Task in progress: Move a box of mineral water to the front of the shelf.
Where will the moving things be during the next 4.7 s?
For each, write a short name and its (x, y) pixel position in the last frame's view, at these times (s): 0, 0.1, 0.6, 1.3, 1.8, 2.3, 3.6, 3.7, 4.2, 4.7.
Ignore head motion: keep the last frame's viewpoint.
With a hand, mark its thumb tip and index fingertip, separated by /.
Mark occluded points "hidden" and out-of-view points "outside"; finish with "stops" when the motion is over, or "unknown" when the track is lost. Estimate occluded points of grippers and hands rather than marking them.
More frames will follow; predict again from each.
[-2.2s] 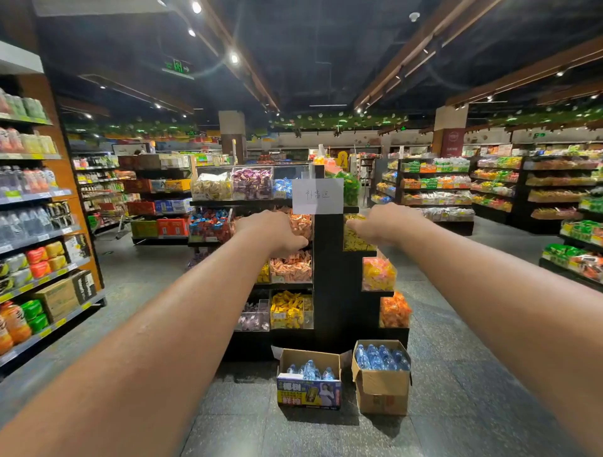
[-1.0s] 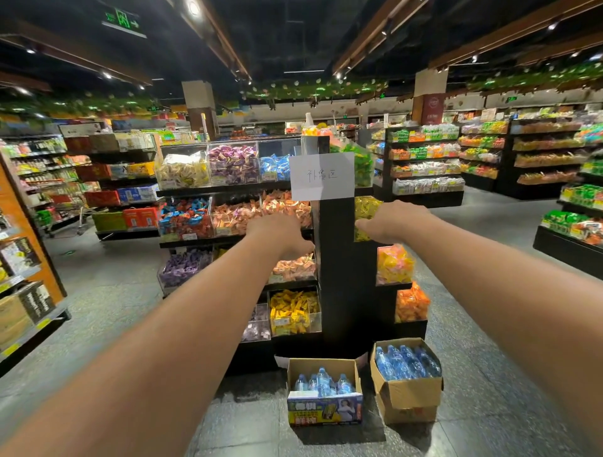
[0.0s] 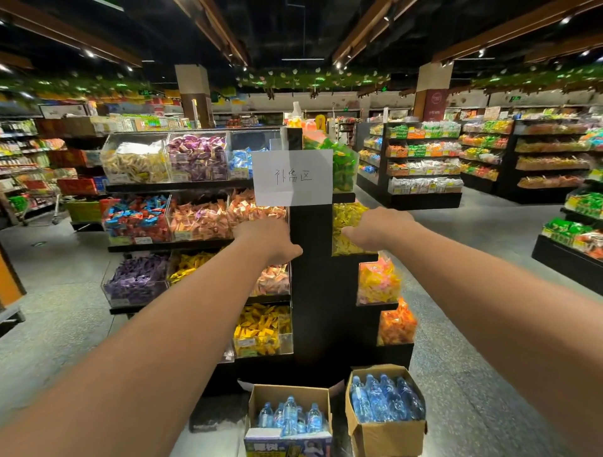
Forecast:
left hand: (300, 244)/(281, 238) (293, 240)/(275, 235) (262, 234)/(250, 229) (295, 225)/(282, 224) (295, 232)/(285, 231) (285, 246)/(276, 247) (271, 372)/(264, 374) (266, 379)/(259, 380) (250, 404)/(247, 405) (250, 408)/(247, 421)
right hand: (343, 225)/(363, 227) (335, 222)/(355, 226) (296, 224)/(318, 225) (319, 217)/(336, 219) (316, 227)/(329, 228) (303, 244)/(318, 246) (314, 379)/(320, 384) (316, 389)/(324, 391) (327, 412)/(335, 411) (328, 407)/(339, 420)

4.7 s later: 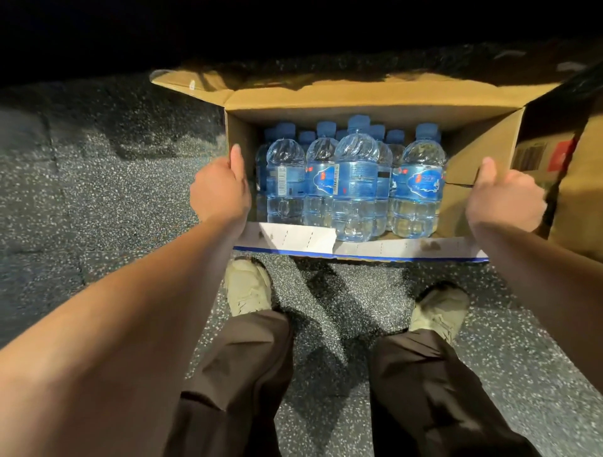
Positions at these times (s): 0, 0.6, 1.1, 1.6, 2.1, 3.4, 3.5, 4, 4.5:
open cardboard box of water with blue printed side: (366, 179) (366, 178) (364, 179) (364, 190) (383, 244) outside outside outside outside
left hand: (229, 147)/(229, 184) (228, 149)/(216, 187) (237, 153)/(210, 179) (226, 161)/(203, 196) (159, 131)/(115, 160) outside outside outside outside
right hand: (494, 154)/(505, 184) (491, 154)/(512, 192) (483, 158)/(500, 199) (495, 172)/(511, 204) outside outside outside outside outside

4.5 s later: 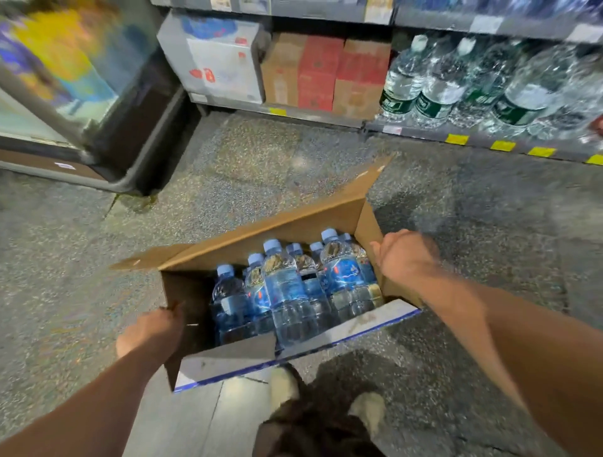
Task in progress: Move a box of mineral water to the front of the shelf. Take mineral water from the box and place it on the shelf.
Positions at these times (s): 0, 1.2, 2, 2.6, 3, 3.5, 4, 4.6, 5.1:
open cardboard box of water with blue printed side: (280, 292) (426, 112) (414, 141) (409, 153) (415, 138) stops
small blue-label water bottle: (285, 292) (285, 292) (285, 292) (285, 292) (285, 292) (285, 292) (398, 167) (412, 121) (433, 55)
small blue-label water bottle: (343, 274) (343, 274) (343, 274) (343, 274) (343, 274) (343, 274) (423, 180) (445, 132) (463, 64)
left hand: (180, 299)/(167, 321) (340, 124)/(321, 139) (356, 144)/(339, 150) (358, 154)/(343, 160) (368, 146)/(357, 146) (408, 168)/(388, 160) (408, 171)/(390, 163) (422, 124)/(415, 121) (442, 52)/(438, 57)
right hand: (376, 234)/(392, 247) (489, 133)/(491, 147) (455, 161)/(463, 172) (445, 170)/(453, 182) (446, 165)/(456, 165) (421, 176)/(432, 176) (415, 182)/(429, 183) (435, 134)/(448, 135) (451, 70)/(466, 68)

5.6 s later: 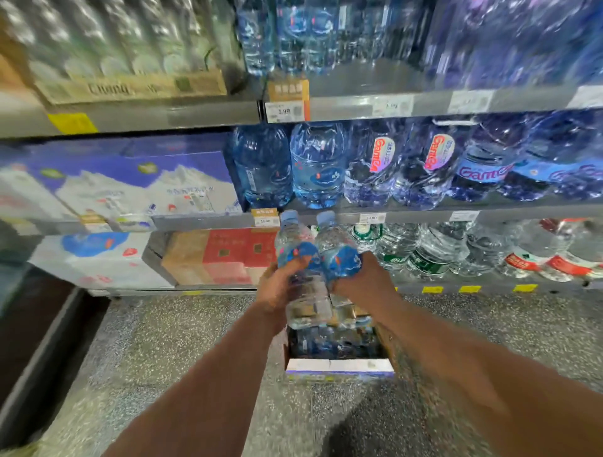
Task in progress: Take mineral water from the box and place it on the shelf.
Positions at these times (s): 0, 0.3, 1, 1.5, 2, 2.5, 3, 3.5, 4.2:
small blue-label water bottle: (301, 269) (276, 245) (245, 122) outside outside outside outside outside outside
small blue-label water bottle: (342, 266) (324, 244) (309, 99) outside outside outside outside outside outside
left hand: (308, 262)/(306, 263) (292, 236)/(295, 234) (266, 87)/(261, 86) outside outside outside outside outside outside
right hand: (327, 286)/(347, 263) (294, 264)/(335, 239) (269, 130)/(309, 105) outside outside outside outside outside outside

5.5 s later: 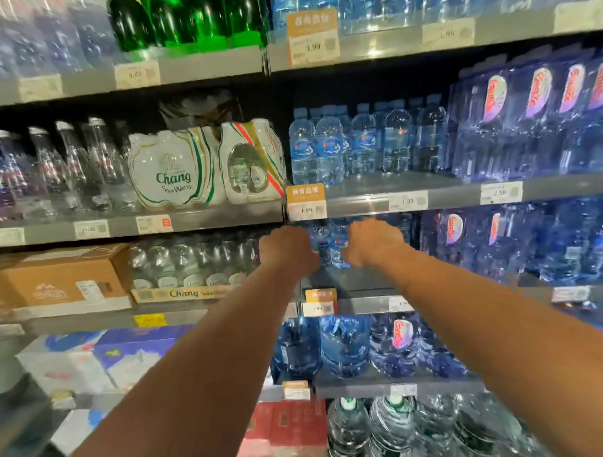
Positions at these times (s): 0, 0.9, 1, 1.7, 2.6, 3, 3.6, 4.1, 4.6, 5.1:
small blue-label water bottle: hidden hidden hidden hidden outside outside outside outside (323, 359) (319, 277)
small blue-label water bottle: hidden hidden hidden hidden outside outside outside outside (368, 353) (374, 273)
left hand: (307, 250)/(301, 242) (341, 429)/(337, 418) (346, 430)/(340, 419) outside outside outside outside outside (342, 384)/(327, 362) (344, 307)/(317, 271)
right hand: (351, 250)/(355, 248) (372, 422)/(376, 410) (378, 431)/(380, 424) outside outside outside outside outside (363, 399)/(362, 364) (354, 311)/(372, 280)

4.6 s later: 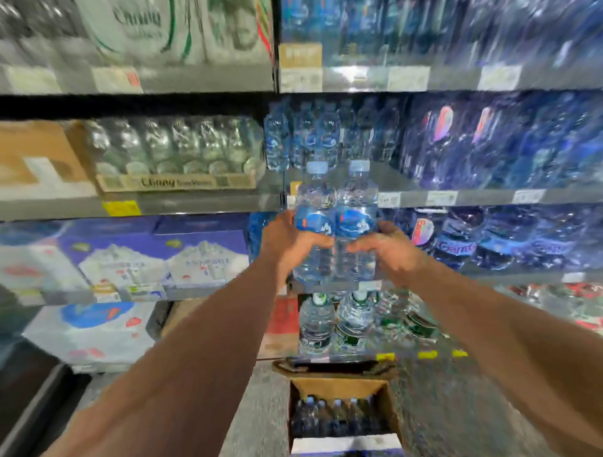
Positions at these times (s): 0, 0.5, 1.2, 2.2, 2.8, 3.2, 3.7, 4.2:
small blue-label water bottle: (315, 221) (323, 119) outside (364, 21) (355, 19) stops
small blue-label water bottle: (356, 221) (382, 115) (422, 5) (395, 25) (383, 24) (383, 23) (386, 17) (386, 17)
left hand: (332, 243)/(317, 227) (349, 146)/(319, 122) (408, 8)/outside (379, 48)/(353, 33) (360, 51)/(328, 37) (361, 53)/(333, 44) (359, 48)/(334, 41) (374, 48)/(357, 40)
right hand: (350, 256)/(349, 233) (358, 151)/(378, 124) (412, 15)/(423, 12) (384, 53)/(395, 34) (376, 61)/(388, 56) (374, 58)/(390, 57) (381, 55)/(393, 53) (405, 51)/(407, 51)

